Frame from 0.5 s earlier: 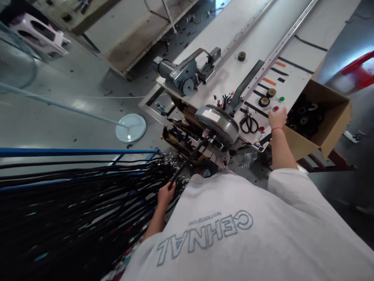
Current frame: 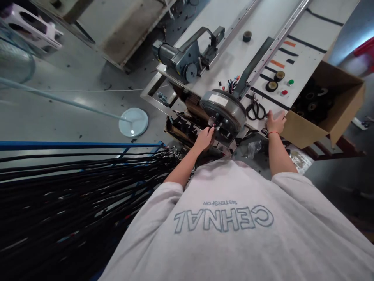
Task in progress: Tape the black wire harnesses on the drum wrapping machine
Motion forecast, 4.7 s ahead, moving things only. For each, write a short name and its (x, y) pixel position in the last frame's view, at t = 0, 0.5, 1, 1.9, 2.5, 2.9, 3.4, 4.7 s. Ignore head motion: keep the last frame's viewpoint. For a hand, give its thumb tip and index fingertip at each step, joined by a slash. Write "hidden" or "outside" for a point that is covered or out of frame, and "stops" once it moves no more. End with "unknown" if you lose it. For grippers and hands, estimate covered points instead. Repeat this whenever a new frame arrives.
black wire harness: (212, 129) (211, 130) (205, 139) (212, 134) (208, 137) (208, 139) (208, 133) (207, 133)
left hand: (213, 128)/(213, 134) (210, 132)/(208, 139) (206, 146)/(201, 154) (210, 138)/(209, 145) (212, 141)/(210, 146) (205, 151)/(204, 158) (209, 136)/(209, 142) (207, 142)/(206, 145)

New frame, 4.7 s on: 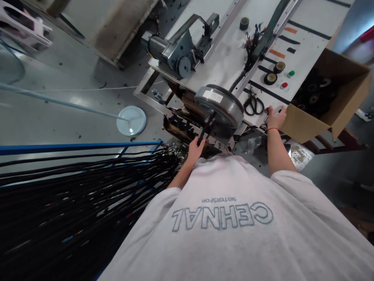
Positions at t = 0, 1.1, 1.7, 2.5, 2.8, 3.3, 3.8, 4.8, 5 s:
black scissors: (253, 102) (253, 102) (253, 102) (253, 102) (253, 102) (252, 107) (216, 134) (251, 100) (251, 100)
black wire harness: (205, 130) (204, 136) (200, 135) (208, 123) (210, 127) (240, 73) (238, 73) (245, 75) (243, 78)
left hand: (204, 139)/(203, 143) (205, 146)/(204, 148) (200, 144)/(197, 150) (202, 123)/(207, 128) (209, 116)/(211, 126) (204, 113)/(199, 112) (196, 112)/(188, 102) (219, 119)/(220, 124) (212, 122)/(211, 115)
right hand: (271, 106)/(282, 106) (271, 106)/(281, 106) (269, 107)/(280, 107) (243, 81)/(243, 85) unknown

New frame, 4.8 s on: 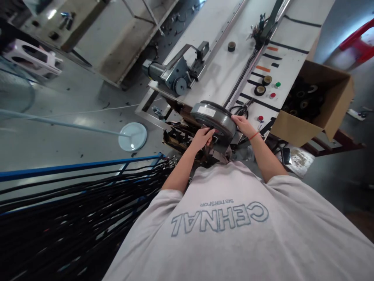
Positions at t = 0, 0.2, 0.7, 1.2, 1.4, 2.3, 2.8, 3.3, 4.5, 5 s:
black wire harness: (234, 90) (233, 92) (201, 140) (202, 145) (202, 151) (202, 132) (203, 141) (205, 146) (204, 139) (200, 149)
left hand: (214, 130)/(215, 135) (208, 133)/(207, 127) (203, 147)/(204, 146) (202, 156)/(203, 160) (203, 169)/(199, 177) (199, 139)/(202, 143) (205, 142)/(208, 144) (203, 157)/(203, 163) (205, 146)/(205, 150) (198, 158)/(197, 163)
right hand: (230, 114)/(228, 123) (221, 107)/(224, 119) (268, 92)/(274, 90) (266, 94)/(273, 89) (266, 94)/(273, 90) (209, 134)/(206, 134) (201, 134)/(196, 125) (259, 111)/(270, 111) (262, 113)/(275, 116) (261, 115)/(276, 117)

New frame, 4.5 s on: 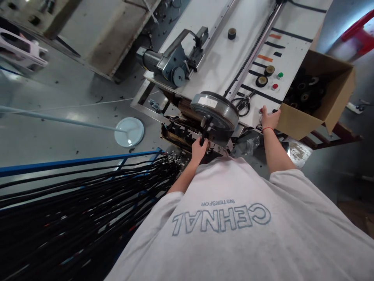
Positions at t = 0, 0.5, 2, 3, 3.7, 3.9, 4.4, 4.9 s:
black wire harness: (205, 132) (201, 142) (204, 139) (201, 138) (203, 137) (204, 133) (204, 136) (203, 139)
left hand: (205, 139)/(205, 143) (199, 152)/(198, 156) (203, 150)/(202, 153) (202, 143)/(202, 149) (206, 138)/(205, 143) (205, 139)/(204, 143) (200, 139)/(207, 145) (199, 137)/(203, 138)

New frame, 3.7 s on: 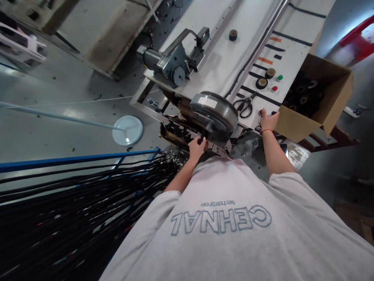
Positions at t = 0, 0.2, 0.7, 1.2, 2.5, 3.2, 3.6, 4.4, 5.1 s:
left hand: (205, 138)/(204, 143) (205, 139)/(204, 144) (200, 139)/(207, 145) (198, 137)/(203, 138) (205, 148)/(202, 148) (205, 137)/(205, 140) (204, 127)/(205, 139) (200, 152)/(200, 159) (201, 136)/(203, 144)

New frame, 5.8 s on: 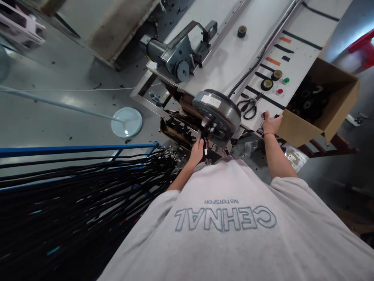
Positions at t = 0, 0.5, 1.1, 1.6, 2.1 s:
black scissors: (249, 107) (249, 107) (244, 107) (234, 154) (246, 132)
black wire harness: (205, 137) (205, 136) (240, 88) (237, 82) (237, 79)
left hand: (203, 137)/(206, 145) (205, 130)/(201, 140) (214, 127)/(201, 119) (196, 117)/(194, 120) (198, 116)/(192, 123)
right hand: (266, 110)/(280, 113) (254, 95)/(257, 96) (241, 107)/(250, 106) (227, 150)/(221, 152) (240, 127)/(240, 138)

